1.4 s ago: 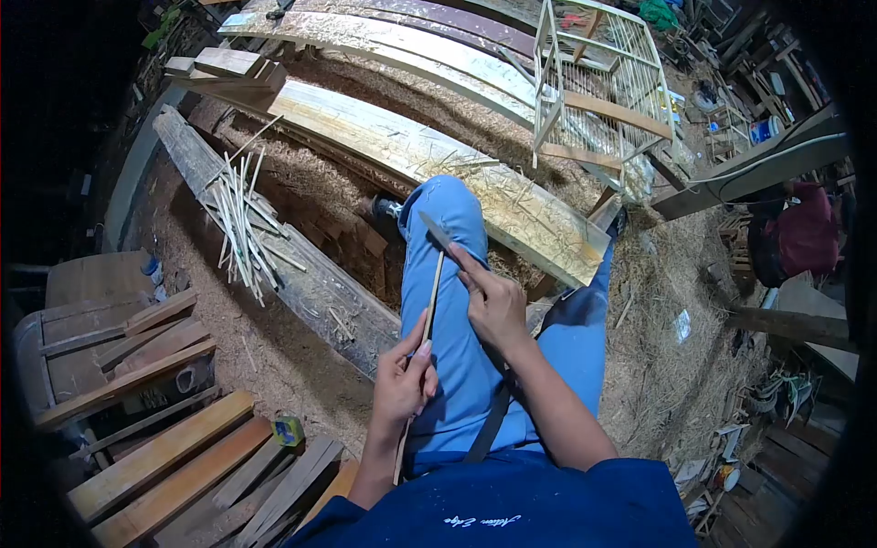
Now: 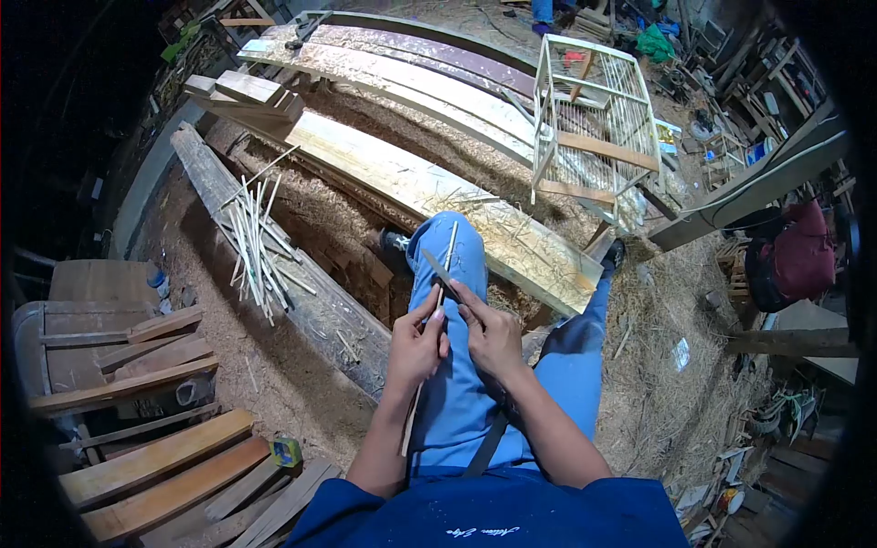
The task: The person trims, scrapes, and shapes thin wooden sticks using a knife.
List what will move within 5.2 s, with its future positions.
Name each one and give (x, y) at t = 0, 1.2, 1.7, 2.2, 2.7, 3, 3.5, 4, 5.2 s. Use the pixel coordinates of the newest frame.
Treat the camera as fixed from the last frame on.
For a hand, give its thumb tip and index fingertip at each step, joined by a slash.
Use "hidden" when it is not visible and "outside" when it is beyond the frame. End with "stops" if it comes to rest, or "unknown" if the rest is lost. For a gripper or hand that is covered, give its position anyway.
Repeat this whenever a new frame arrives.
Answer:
thin wooden stick: (430, 329) (426, 355) (434, 323) (430, 363) (432, 332) (431, 341) (431, 338) (427, 363) (432, 354)
left hand: (443, 312)/(443, 289) (434, 348)/(434, 322) (446, 303)/(445, 280) (436, 360)/(434, 334) (443, 312)/(442, 289) (437, 329)/(435, 303) (439, 322)/(440, 298) (431, 356)/(433, 331) (434, 348)/(437, 322)

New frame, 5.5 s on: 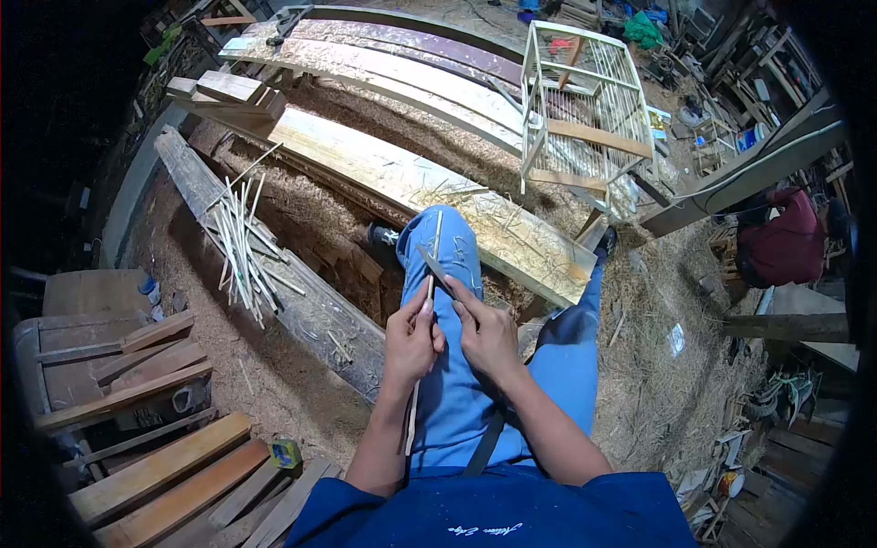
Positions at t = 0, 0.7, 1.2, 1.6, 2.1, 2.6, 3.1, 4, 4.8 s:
thin wooden stick: (425, 323) (423, 329) (419, 337) (423, 358) (428, 365) (430, 369) (424, 329) (426, 383) (424, 344)
metal carving knife: (441, 277) (438, 280) (430, 283) (433, 278) (440, 268) (458, 274) (439, 280) (449, 264) (524, 272)
left hand: (430, 303)/(434, 281) (423, 305)/(430, 286) (423, 321)/(427, 300) (424, 351)/(428, 328) (429, 355)/(434, 333) (431, 356)/(433, 327) (435, 306)/(433, 285) (431, 376)/(432, 348) (432, 325)/(431, 312)
right hand: (459, 307)/(453, 277) (458, 310)/(452, 281) (452, 313)/(443, 283) (453, 310)/(444, 280) (457, 301)/(451, 271) (474, 294)/(469, 266) (460, 309)/(452, 278) (464, 291)/(461, 263) (525, 281)/(516, 281)

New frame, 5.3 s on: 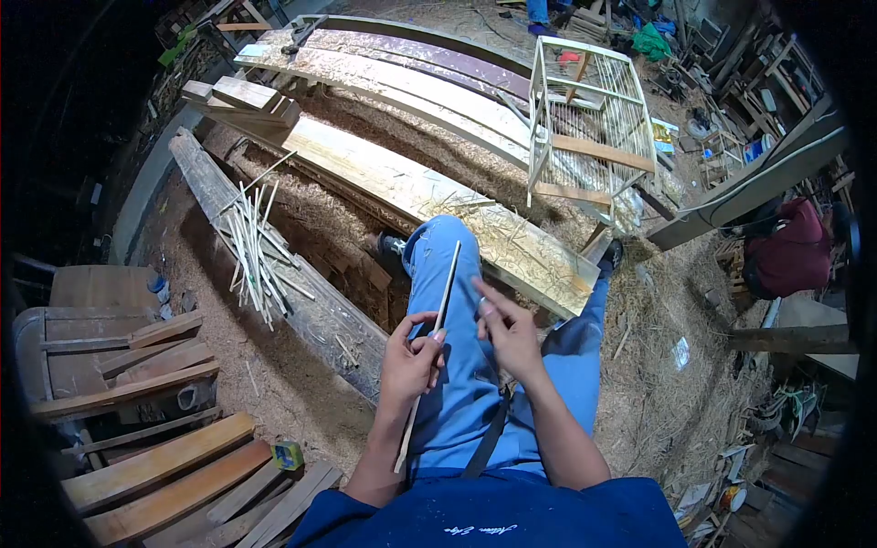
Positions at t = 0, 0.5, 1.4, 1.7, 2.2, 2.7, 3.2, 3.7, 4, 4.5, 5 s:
thin wooden stick: (430, 348) (431, 345) (437, 311) (438, 313) (436, 337) (430, 318) (434, 302) (434, 301) (433, 327) (435, 307) (434, 327)
metal carving knife: (486, 304) (458, 305) (440, 294) (439, 298) (456, 281) (461, 282) (449, 295) (438, 283) (446, 276) (443, 278) (449, 273)
left hand: (444, 331)/(439, 320) (439, 346)/(435, 321) (439, 303)/(441, 301) (439, 307)/(442, 305) (438, 342)/(437, 325) (428, 325)/(432, 313) (433, 305)/(437, 290) (436, 310)/(436, 292) (434, 339)/(435, 322) (435, 317)/(438, 301) (435, 340)/(437, 322)
right hand: (487, 302)/(480, 279) (470, 319)/(460, 294) (463, 317)/(458, 303) (459, 322)/(457, 308) (466, 307)/(467, 291) (471, 290)/(472, 281) (462, 304)/(456, 286) (459, 312)/(450, 286) (461, 303)/(457, 276) (461, 305)/(455, 282) (465, 302)/(461, 277)

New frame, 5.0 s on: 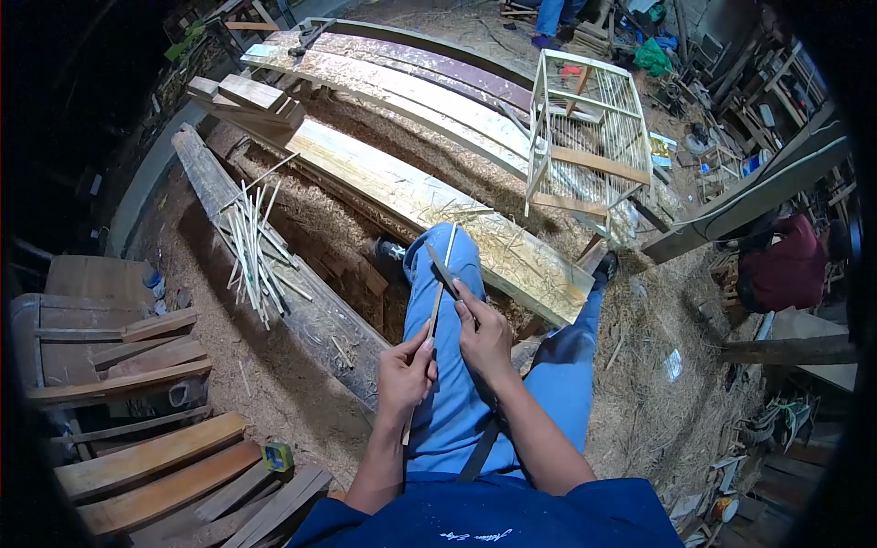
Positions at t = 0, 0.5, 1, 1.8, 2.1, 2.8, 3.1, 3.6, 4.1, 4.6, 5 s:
thin wooden stick: (432, 329) (424, 350) (423, 347) (410, 380) (423, 340) (413, 377) (432, 323) (431, 310) (432, 308) (435, 329) (433, 310)
metal carving knife: (448, 277) (446, 275) (441, 282) (442, 280) (440, 291) (449, 275) (446, 286) (445, 299) (436, 298) (454, 275) (439, 284)
left hand: (432, 341)/(434, 325) (419, 375)/(422, 356) (423, 368)/(424, 350) (409, 396)/(410, 378) (420, 360)/(423, 344) (406, 403)/(410, 385) (431, 336)/(433, 316) (429, 317)/(433, 307) (432, 315)/(436, 310) (433, 341)/(437, 330) (431, 313)/(438, 305)
right hand: (463, 305)/(459, 281) (460, 303)/(457, 279) (461, 308)/(459, 283) (457, 307)/(452, 282) (458, 316)/(451, 293) (465, 303)/(461, 278) (462, 312)/(456, 283) (460, 320)/(453, 295) (459, 327)/(450, 302) (464, 300)/(459, 276) (457, 312)/(450, 289)

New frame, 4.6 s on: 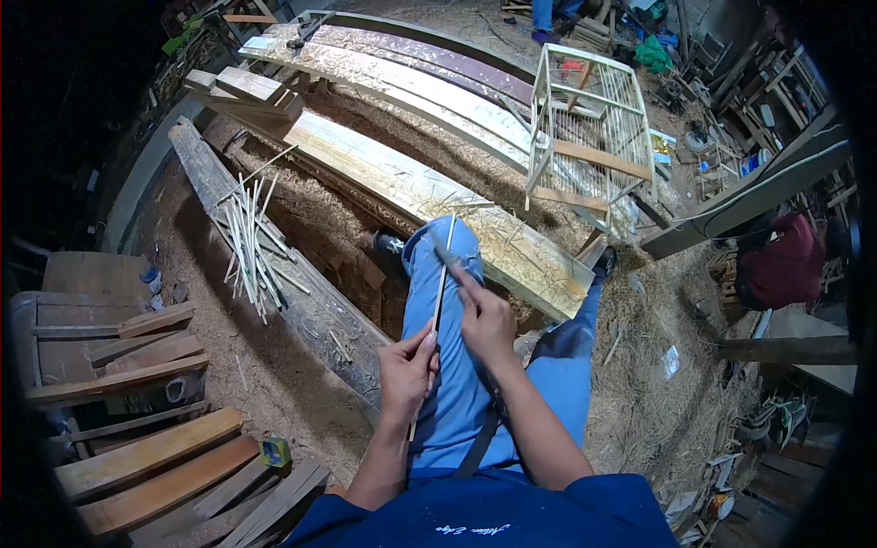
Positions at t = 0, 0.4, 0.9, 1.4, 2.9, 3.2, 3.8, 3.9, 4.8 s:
thin wooden stick: (436, 323) (433, 304) (438, 298) (438, 302) (431, 299) (433, 304) stops
metal carving knife: (455, 269) (440, 277) (444, 272) (449, 268) (437, 282) (442, 252) (436, 276) (436, 264) (440, 241)
left hand: (433, 335)/(437, 324) (432, 307)/(439, 299) (439, 310)/(442, 299) (435, 315)/(440, 305) stops
right hand: (465, 294)/(460, 269) (458, 306)/(451, 283) (459, 304)/(453, 276) (466, 294)/(461, 273) (456, 306)/(448, 283) (458, 280)/(452, 258) (454, 302)/(447, 278) (453, 290)/(447, 266) (456, 266)/(450, 243)

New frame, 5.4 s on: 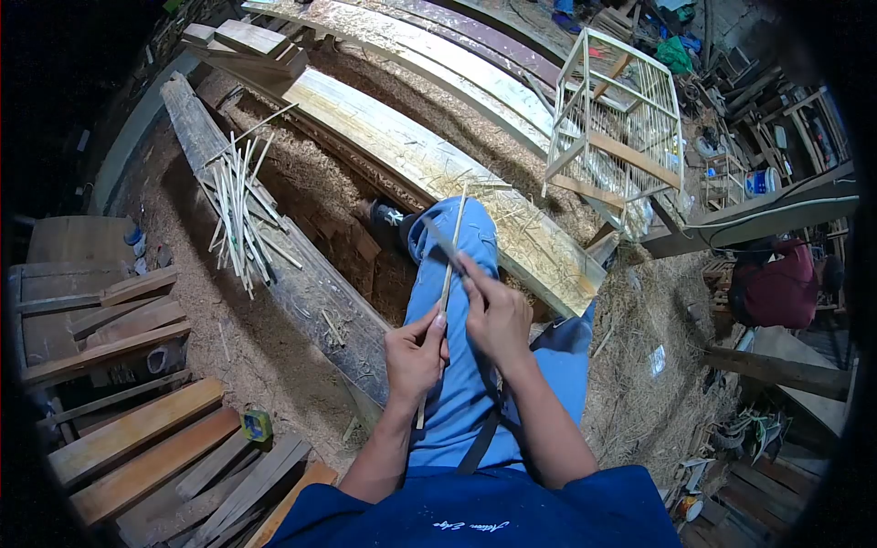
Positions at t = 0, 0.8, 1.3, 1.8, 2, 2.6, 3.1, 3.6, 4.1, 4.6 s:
thin wooden stick: (443, 301) (440, 297) (443, 303) (443, 301) (449, 317) (451, 313) (448, 316) (421, 375) (446, 296) (431, 343)
metal carving knife: (452, 253) (447, 243) (445, 271) (444, 255) (497, 229) (471, 272) (459, 284) (461, 270) stops
left hand: (442, 316)/(447, 304) (441, 316)/(446, 303) (443, 320)/(447, 307) (442, 320)/(447, 305) (446, 334)/(449, 321) (453, 327)/(450, 307) (447, 330)/(450, 313) (414, 397)/(419, 381) (450, 301)/(455, 289) (425, 368)/(428, 352)
right hand: (469, 285)/(465, 257) (470, 272)/(461, 244) (464, 303)/(457, 275) (464, 285)/(458, 257) (506, 239)/(502, 222) (485, 298)/(481, 269) (477, 320)/(471, 291) (478, 302)/(474, 275) stops

